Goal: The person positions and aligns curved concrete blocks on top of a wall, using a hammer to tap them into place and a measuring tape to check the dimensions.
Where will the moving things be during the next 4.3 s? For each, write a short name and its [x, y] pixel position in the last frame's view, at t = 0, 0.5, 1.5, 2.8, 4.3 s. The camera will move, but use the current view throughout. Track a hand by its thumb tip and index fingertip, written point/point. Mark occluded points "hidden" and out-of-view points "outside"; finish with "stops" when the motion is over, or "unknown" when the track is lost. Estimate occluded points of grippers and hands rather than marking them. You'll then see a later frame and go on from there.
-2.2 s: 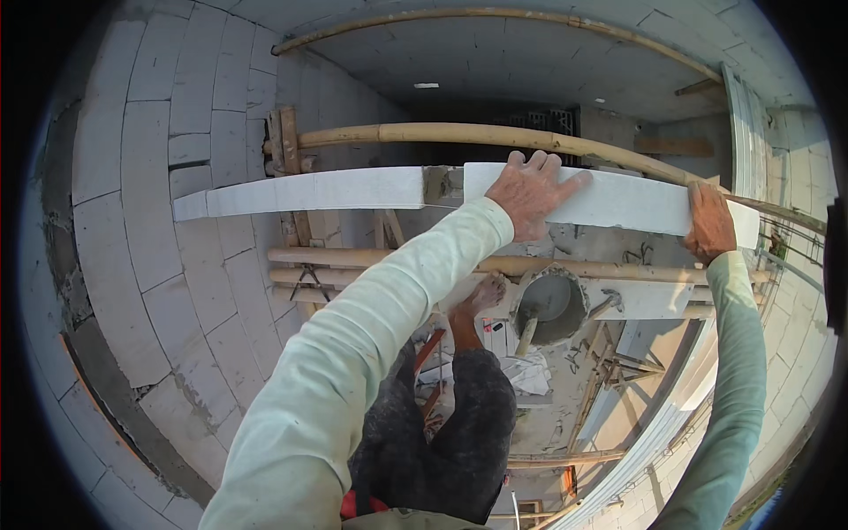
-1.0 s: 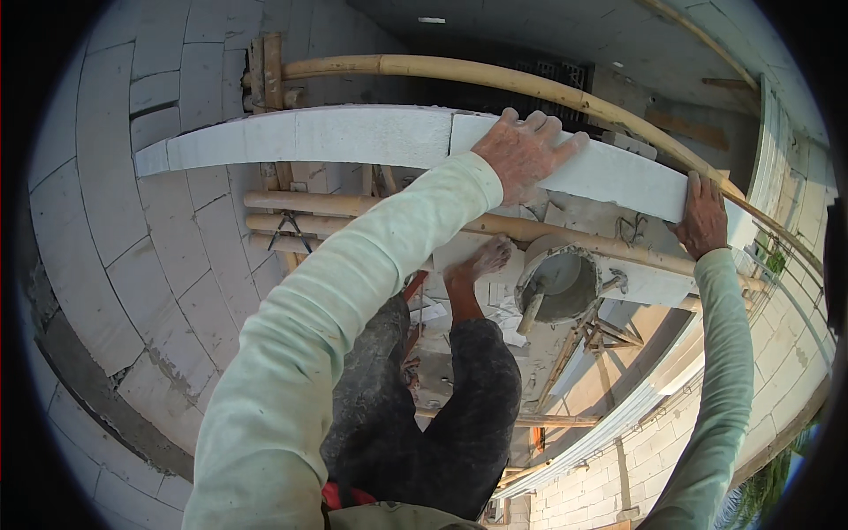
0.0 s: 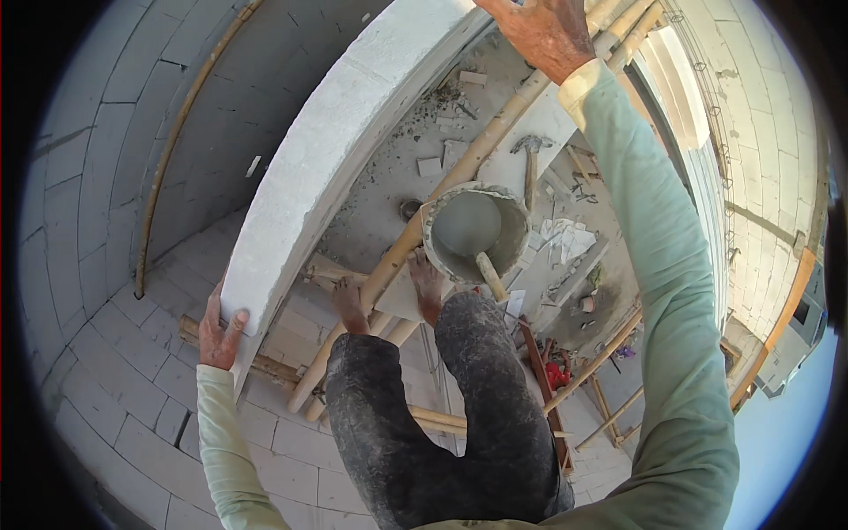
white concrete block: [347, 119] [333, 116] [322, 148] [350, 115] [329, 137]
left hand: [246, 310]/[226, 280] [270, 334]/[193, 291] [260, 324]/[199, 289] [282, 326]/[207, 295] [264, 327]/[222, 311]
right hand: outside [489, 32]/[493, 32] outside outside outside

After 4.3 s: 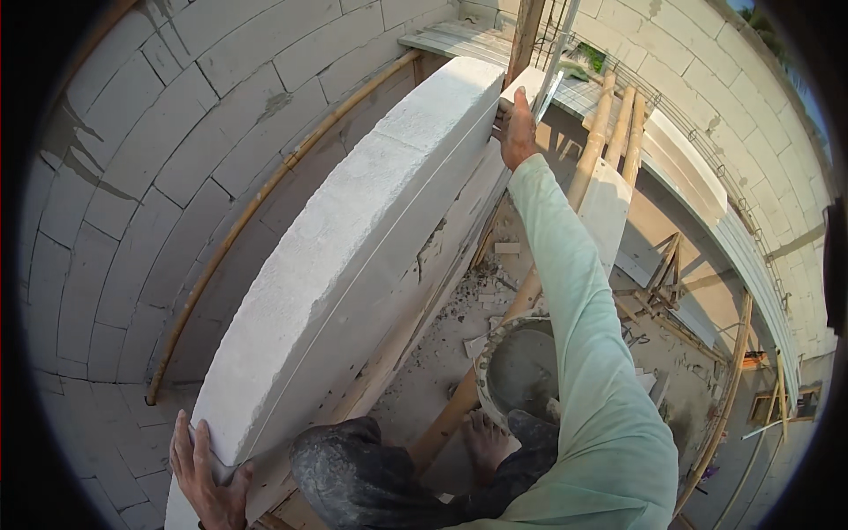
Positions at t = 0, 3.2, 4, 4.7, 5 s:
white concrete block: [355, 238] [352, 259] [329, 290] [342, 253] [365, 254]
left hand: [252, 464]/[198, 420] [268, 456]/[201, 413] [251, 453]/[193, 385] [252, 454]/[190, 385] [266, 451]/[182, 375]
right hand: [521, 86]/[482, 93] [515, 85]/[508, 85] [510, 87]/[493, 88] [507, 92]/[494, 92] [576, 101]/[562, 100]

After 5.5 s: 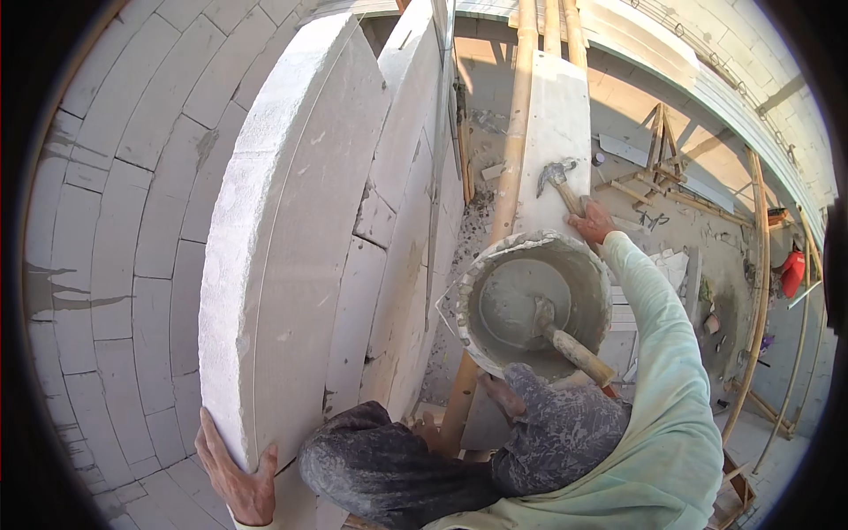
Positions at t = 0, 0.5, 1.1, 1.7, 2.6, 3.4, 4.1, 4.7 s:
white concrete block: [278, 219] [276, 226] [280, 262] [279, 292] [277, 239] [282, 305] stops
claw hammer with wooden handle: [566, 193] [577, 169] [61, 230] [106, 277] [551, 125] [504, 118] [255, 331] [196, 402]
left hand: [276, 448]/[202, 410] [274, 441]/[200, 407] [279, 446]/[205, 404] [278, 448]/[203, 407] [280, 465]/[207, 441] [290, 495]/[201, 467] [289, 495]/[223, 483] [297, 505]/[224, 490]
right hand: [569, 210]/[584, 199] [583, 183]/[594, 176] outside/[269, 16] [165, 303]/[141, 212] [560, 144]/[561, 129] [532, 115]/[534, 117] [363, 227]/[374, 151] [297, 298]/[299, 230]

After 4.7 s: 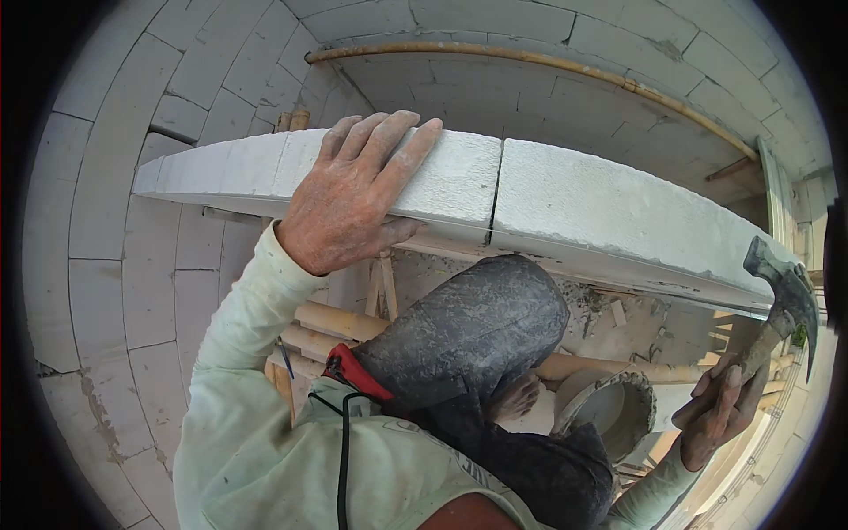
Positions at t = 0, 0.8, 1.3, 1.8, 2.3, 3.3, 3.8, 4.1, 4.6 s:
claw hammer with wooden handle: [762, 342] [754, 296] [804, 394] [757, 456] [665, 520] outside outside [720, 495] [725, 404]
left hand: [410, 232]/[443, 127] [430, 225]/[453, 131] [459, 237]/[451, 126] [583, 280]/[615, 150] [620, 218]/[600, 161] [589, 232]/[577, 171] [591, 241]/[584, 180] [581, 232]/[560, 177] [561, 182]/[526, 145]
right hand: [739, 364]/[748, 334] [715, 333]/[752, 265] [748, 389]/[786, 358] [720, 450]/[722, 443] [635, 526]/[640, 516] outside outside [685, 507]/[678, 513] [706, 405]/[698, 406]

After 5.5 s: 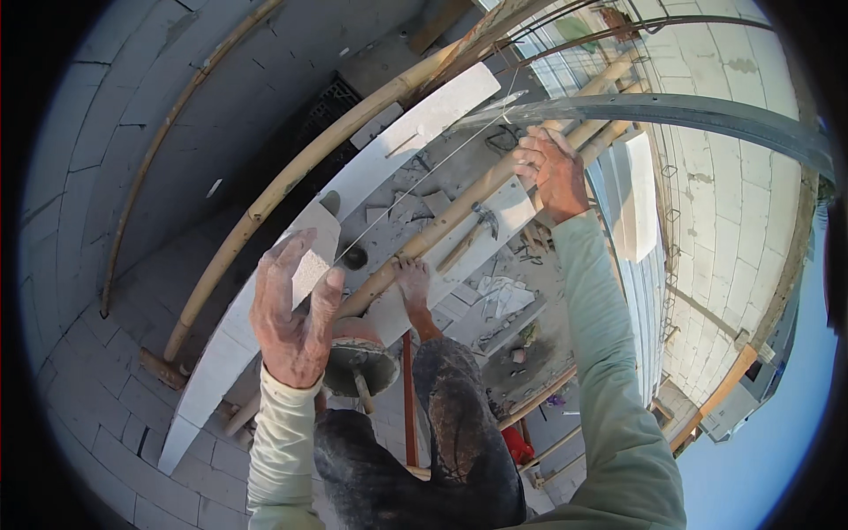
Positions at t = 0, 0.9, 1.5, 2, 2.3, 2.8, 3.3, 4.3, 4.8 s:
left hand: [341, 271]/[308, 232] [477, 110]/[471, 87] [482, 108]/[471, 82] [509, 108]/[498, 109] [540, 110]/[531, 111] [445, 194]/[418, 163] [231, 415]/[246, 407] [207, 393]/[224, 381] [258, 390]/[241, 368]
right hand: [543, 131]/[532, 128] [542, 92]/[515, 102] [546, 94]/[516, 102] [531, 119]/[531, 115] [562, 112]/[550, 105] [546, 108]/[530, 109] [460, 224]/[454, 220] [405, 309]/[407, 306] [404, 368]/[413, 355]

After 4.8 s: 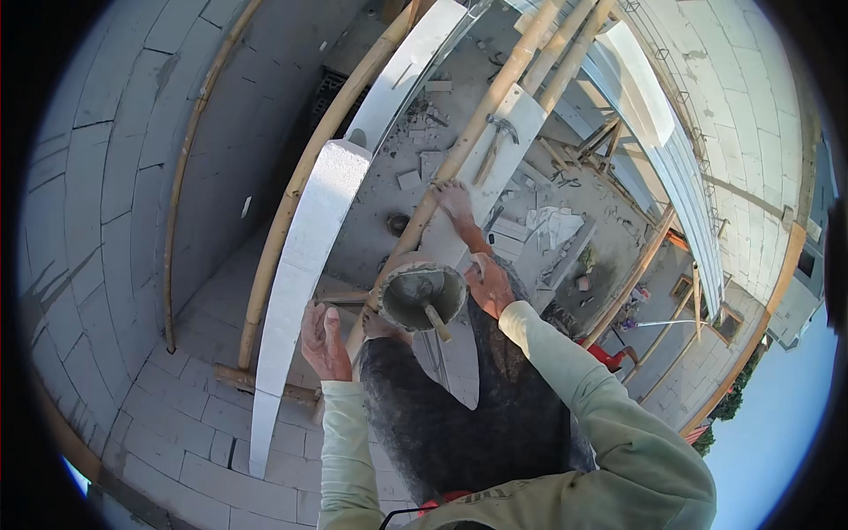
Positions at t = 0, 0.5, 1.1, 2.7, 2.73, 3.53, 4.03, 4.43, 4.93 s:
left hand: [335, 308]/[317, 299] [317, 236]/[278, 228] [301, 218]/[283, 224] [298, 228]/[280, 232] [301, 227]/[283, 230] [296, 235]/[279, 237] stops
right hand: [471, 268]/[476, 257] [480, 260]/[485, 249] outside [442, 86]/[448, 84] [457, 83]/[462, 83] [452, 31]/[450, 31] [449, 37]/[455, 33] [457, 40]/[456, 37] [458, 34]/[458, 35]

